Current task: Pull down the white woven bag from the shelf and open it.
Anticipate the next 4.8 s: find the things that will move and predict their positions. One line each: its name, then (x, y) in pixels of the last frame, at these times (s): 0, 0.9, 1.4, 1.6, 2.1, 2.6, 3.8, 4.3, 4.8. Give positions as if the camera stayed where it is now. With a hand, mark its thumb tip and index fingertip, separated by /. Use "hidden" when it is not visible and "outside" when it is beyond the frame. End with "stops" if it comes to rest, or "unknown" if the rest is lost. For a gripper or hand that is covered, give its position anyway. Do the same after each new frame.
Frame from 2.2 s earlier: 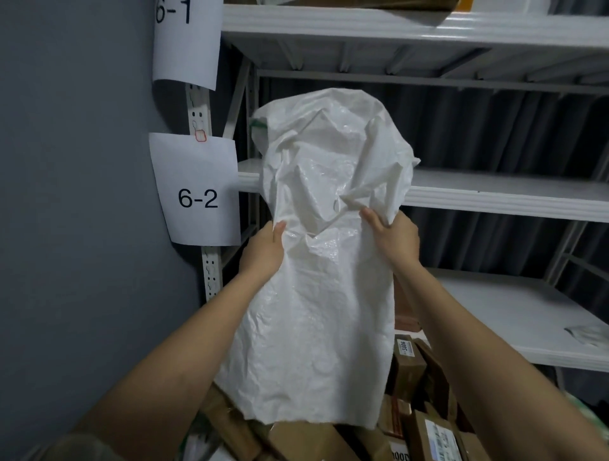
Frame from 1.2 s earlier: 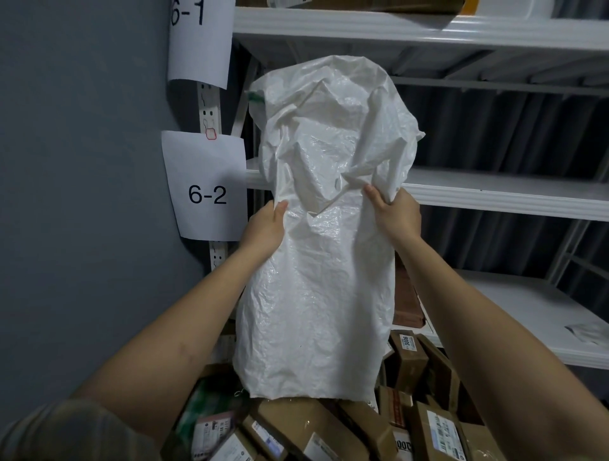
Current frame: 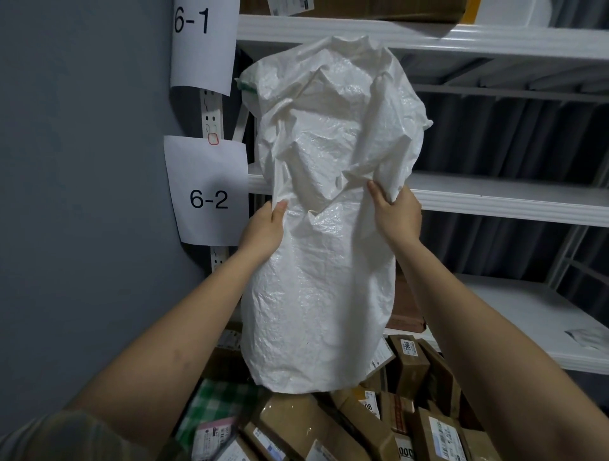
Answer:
white woven bag with pink print: (325, 217) (303, 212) (270, 201) (271, 200) (269, 215) (264, 208) (258, 197) (259, 202) (237, 204)
left hand: (284, 197)/(281, 203) (267, 181)/(239, 166) (214, 121)/(215, 151) (204, 122)/(205, 154) (188, 138)/(192, 147) (181, 132)/(178, 141) (188, 149)/(193, 148) (226, 147)/(180, 121) (167, 145)/(150, 109)
right hand: (374, 176)/(382, 186) (365, 167)/(365, 170) (353, 156)/(345, 158) (359, 153)/(360, 165) (363, 162)/(372, 175) (355, 168)/(388, 159) (311, 146)/(338, 120) (322, 133)/(328, 135) (316, 182)/(326, 196)

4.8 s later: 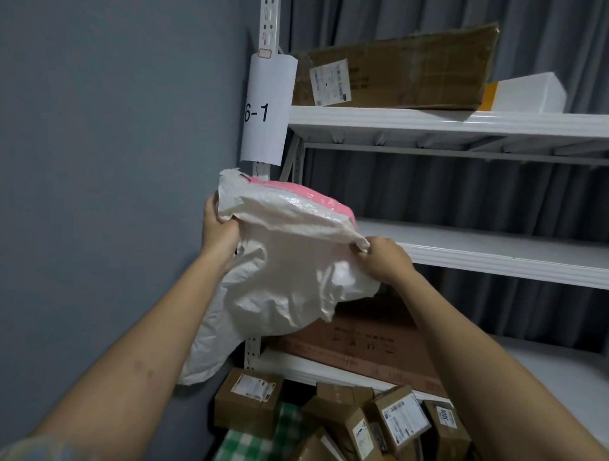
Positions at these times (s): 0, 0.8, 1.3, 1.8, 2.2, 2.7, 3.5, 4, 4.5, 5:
white woven bag with pink print: (285, 261) (293, 265) (298, 267) (296, 281) (299, 298) (292, 315) (292, 324) (300, 309) (268, 341) (239, 349)
left hand: (236, 213)/(226, 187) (274, 218)/(252, 178) (259, 198)/(258, 197) (239, 199)/(238, 210) (278, 260)/(237, 238) (255, 257)/(221, 226) (250, 239)/(255, 200) (285, 274)/(260, 221) (250, 306)/(247, 286) (232, 306)/(215, 284)
right hand: (354, 244)/(362, 257) (296, 197)/(288, 208) (297, 251)/(356, 206) (311, 236)/(307, 237) (299, 242)/(314, 231) (346, 262)/(353, 258) (273, 323)/(282, 236) (296, 266)/(303, 270) (256, 297)/(273, 297) (274, 329)/(275, 283)

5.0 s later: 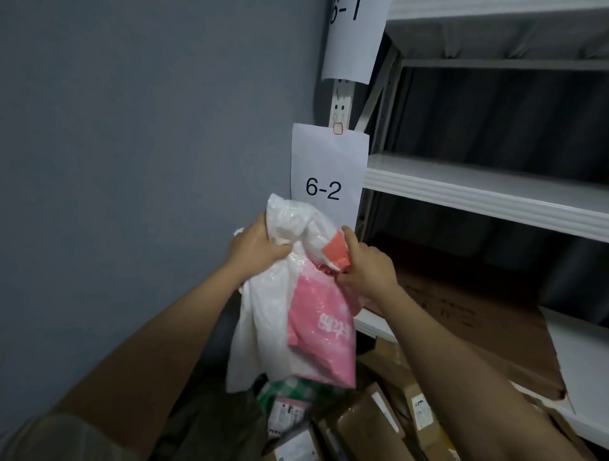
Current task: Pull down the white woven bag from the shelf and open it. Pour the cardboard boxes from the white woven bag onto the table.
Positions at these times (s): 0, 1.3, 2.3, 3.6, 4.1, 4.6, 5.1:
white woven bag with pink print: (297, 290) (275, 336) (273, 336) (276, 329) (277, 322) (282, 335) (282, 333)
small cardboard box with barcode label: hidden (323, 324) (334, 344) (336, 353) stops
left hand: (293, 245)/(278, 219) (294, 301)/(306, 274) (294, 289)/(304, 265) (263, 331)/(263, 297) (276, 324)/(283, 295) (278, 334)/(280, 307) (283, 331)/(283, 299)
right hand: (337, 276)/(343, 227) (317, 343)/(319, 326) (322, 364)/(329, 341) (269, 331)/(270, 331) (282, 325)/(268, 321) (282, 324)/(297, 310) (293, 324)/(295, 316)

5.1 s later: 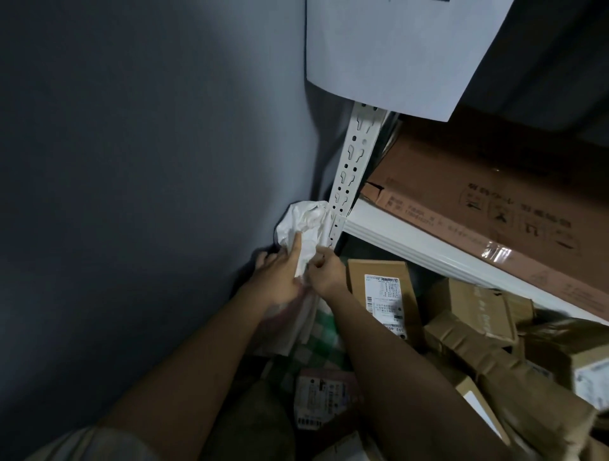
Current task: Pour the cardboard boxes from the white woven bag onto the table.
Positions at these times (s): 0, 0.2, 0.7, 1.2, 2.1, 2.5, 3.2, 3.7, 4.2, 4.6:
white woven bag with pink print: (297, 271) (294, 276) (290, 283) (295, 256) stops
dark green woven sack: (249, 418) (249, 418) (249, 418) (236, 444) (251, 389) (242, 380) (228, 378) (226, 376) (223, 374) (226, 370)
cardboard box with wide white label: (473, 404) (473, 404) (473, 404) (473, 404) (442, 377) (433, 372) (443, 374) (426, 377) stops
left hand: (301, 278)/(296, 227) (288, 272)/(287, 229) (254, 322)/(262, 295) (224, 354)/(220, 352) (239, 333)/(235, 304) (255, 346)/(259, 314) (313, 393)/(326, 324) (339, 441)/(356, 374) outside/(350, 418) outside/(349, 456)
right hand: (315, 264)/(315, 249) (302, 267)/(312, 241) (222, 453)/(236, 357) (236, 391)/(247, 389) (325, 408)/(324, 383) (333, 401)/(332, 386) (367, 420)/(363, 410) outside/(377, 401) outside/(376, 449) outside

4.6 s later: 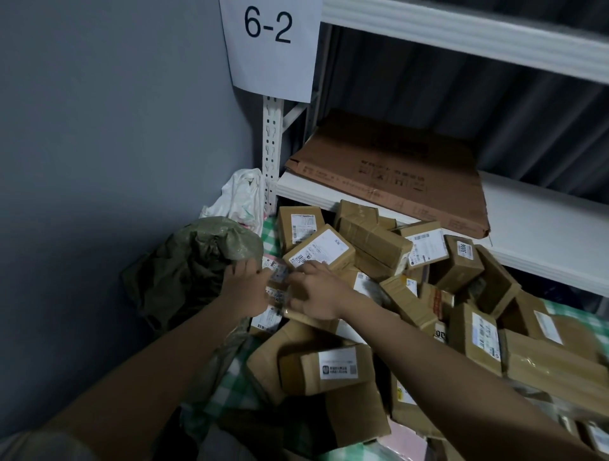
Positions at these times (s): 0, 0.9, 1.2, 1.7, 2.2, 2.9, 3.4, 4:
small cardboard box with QR label: (326, 370) (343, 363) (335, 368) (335, 368) (335, 368) (335, 368) (327, 361) (309, 379)
small plain cardboard box: (249, 432) (249, 432) (249, 432) (254, 424) (245, 423) (254, 401) (251, 402) (249, 420)
flat brown cardboard box: (281, 356) (285, 358) (295, 343) (293, 345) (282, 339) (282, 339) (282, 339) (279, 335)
left hand: (265, 289)/(266, 273) (241, 372)/(238, 351) (245, 420)/(231, 392) (251, 395)/(229, 387) (245, 383)/(236, 378) (242, 431)/(246, 360) (240, 436)/(250, 356) (283, 367)/(284, 363)
right hand: (288, 301)/(285, 275) (257, 381)/(253, 338) (252, 418)/(240, 346) (246, 394)/(237, 365) (258, 435)/(249, 385) (292, 419)/(285, 397) (304, 403)/(290, 383) (330, 382)/(333, 348)

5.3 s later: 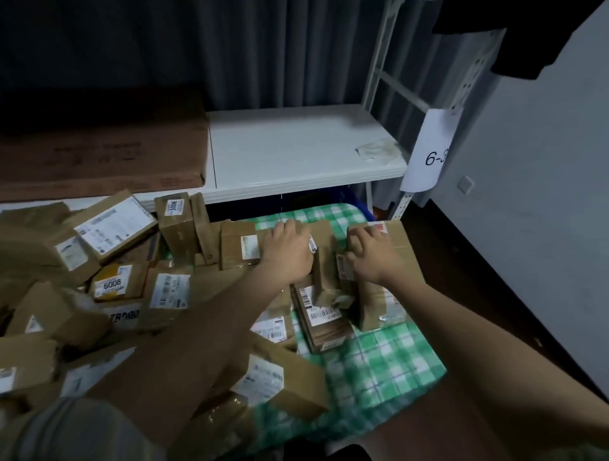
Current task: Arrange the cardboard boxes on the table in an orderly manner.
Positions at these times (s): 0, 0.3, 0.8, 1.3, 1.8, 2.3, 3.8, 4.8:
large cardboard box with red-lettered tape: (385, 274) (395, 266) (399, 260) (398, 261) (409, 262) (417, 232) (386, 146) (397, 154)
narrow cardboard box with small label: (324, 263) (341, 263) (356, 256) stops
left hand: (305, 248)/(302, 228) (339, 238)/(335, 229) (394, 243)/(355, 236) (421, 255)/(360, 238) (417, 253)/(363, 235) (420, 207)/(368, 214) (325, 162)/(335, 193) (343, 171)/(342, 179)
right hand: (348, 253)/(351, 230) (377, 237)/(378, 215) (382, 226)/(388, 215) (388, 227)/(389, 218) (398, 213)/(393, 224) (400, 205)/(396, 208) (407, 140)/(391, 150) (399, 148)/(386, 136)

